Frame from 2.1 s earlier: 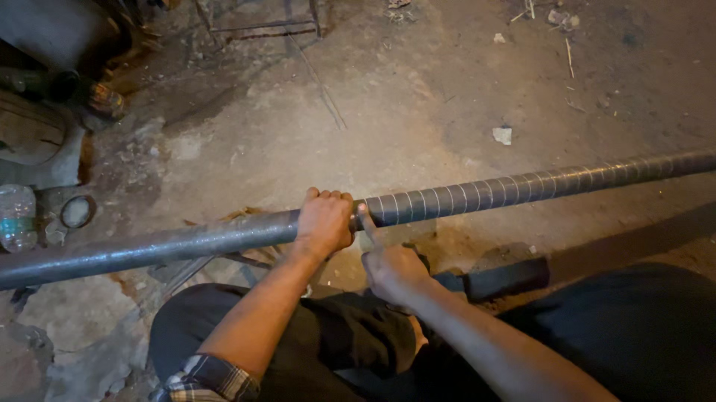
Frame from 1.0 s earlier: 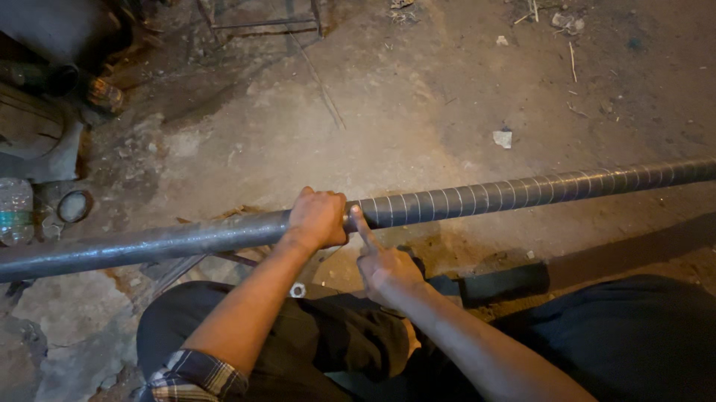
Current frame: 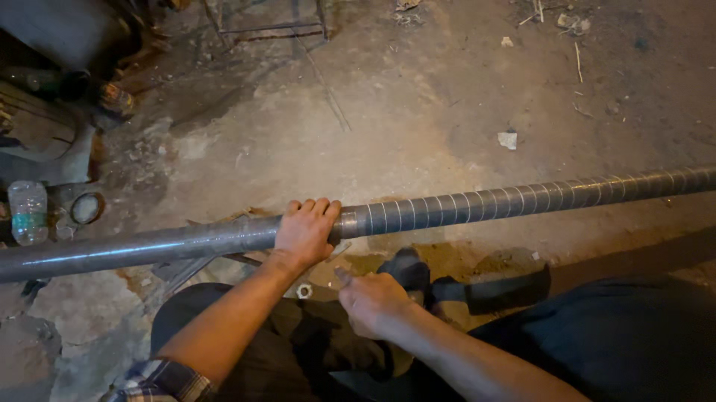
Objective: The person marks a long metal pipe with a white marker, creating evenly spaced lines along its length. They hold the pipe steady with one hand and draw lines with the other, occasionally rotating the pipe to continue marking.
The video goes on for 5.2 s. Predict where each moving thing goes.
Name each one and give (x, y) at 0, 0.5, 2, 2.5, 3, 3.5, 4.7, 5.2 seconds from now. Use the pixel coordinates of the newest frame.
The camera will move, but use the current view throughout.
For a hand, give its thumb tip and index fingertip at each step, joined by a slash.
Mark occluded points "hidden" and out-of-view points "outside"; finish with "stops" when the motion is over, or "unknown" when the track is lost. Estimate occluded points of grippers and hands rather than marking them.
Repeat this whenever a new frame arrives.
small white marker: hidden hidden hidden (434, 188) (385, 200) (363, 208) stops
left hand: (326, 240)/(335, 206) (351, 247)/(349, 205) (329, 251)/(331, 197) (317, 226)/(326, 209) (317, 240)/(321, 220) (328, 222)/(330, 214) (330, 217)/(330, 211) (325, 239)/(329, 219)
right hand: (354, 308)/(359, 308) (359, 311)/(360, 311) (390, 260)/(387, 252) (426, 192)/(425, 185) (381, 205)/(377, 199) (360, 209)/(360, 205) stops

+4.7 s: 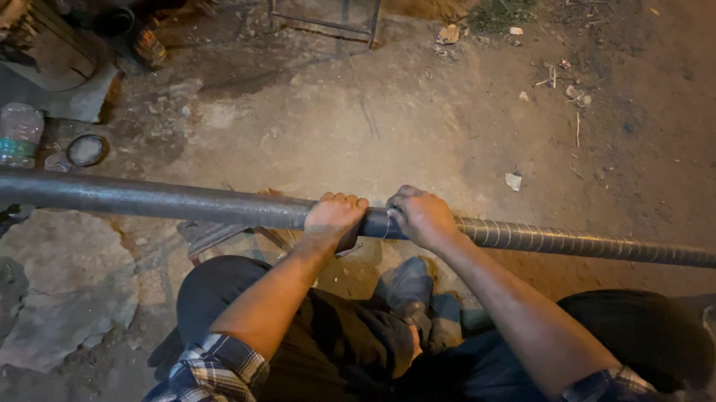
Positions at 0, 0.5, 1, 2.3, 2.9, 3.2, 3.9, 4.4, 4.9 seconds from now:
small white marker: (393, 212) (391, 210) (389, 208) (390, 208) (388, 209) (390, 210) (390, 208) (400, 196) (423, 187)
left hand: (355, 213)/(357, 207) (348, 233)/(355, 215) (352, 223)/(362, 200) (348, 235)/(350, 219) (348, 238)/(349, 221) (356, 209)/(363, 192) (358, 202)/(361, 197) (351, 229)/(353, 210) (350, 229)/(352, 210)
right hand: (390, 212)/(389, 208) (390, 209)/(389, 207) (390, 208)/(389, 205) (391, 207)/(391, 204) (388, 209)/(389, 206) (390, 209)/(390, 207) (391, 209)/(391, 206) (400, 198)/(399, 193) (418, 191)/(418, 188)

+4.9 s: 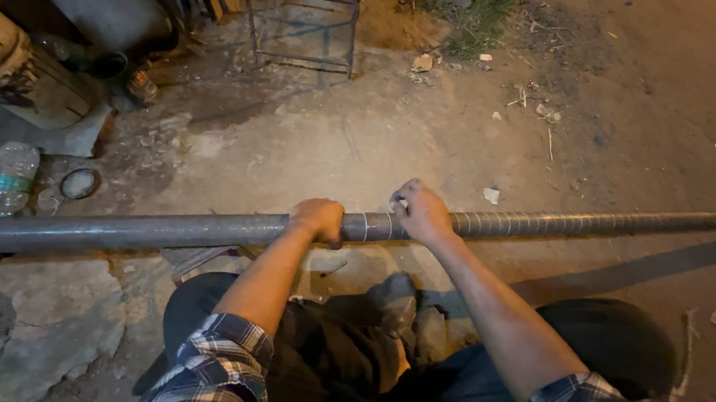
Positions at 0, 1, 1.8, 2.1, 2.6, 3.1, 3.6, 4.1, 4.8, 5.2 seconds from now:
left hand: (332, 247)/(333, 229) (364, 229)/(368, 210) (334, 252)/(333, 223) (333, 243)/(337, 208) (342, 247)/(340, 218) (349, 252)/(352, 211) (353, 248)/(356, 209) (354, 246)/(353, 212) (354, 244)/(352, 218) (356, 246)/(349, 221)
right hand: (394, 207)/(394, 204) (382, 277)/(380, 274) stops

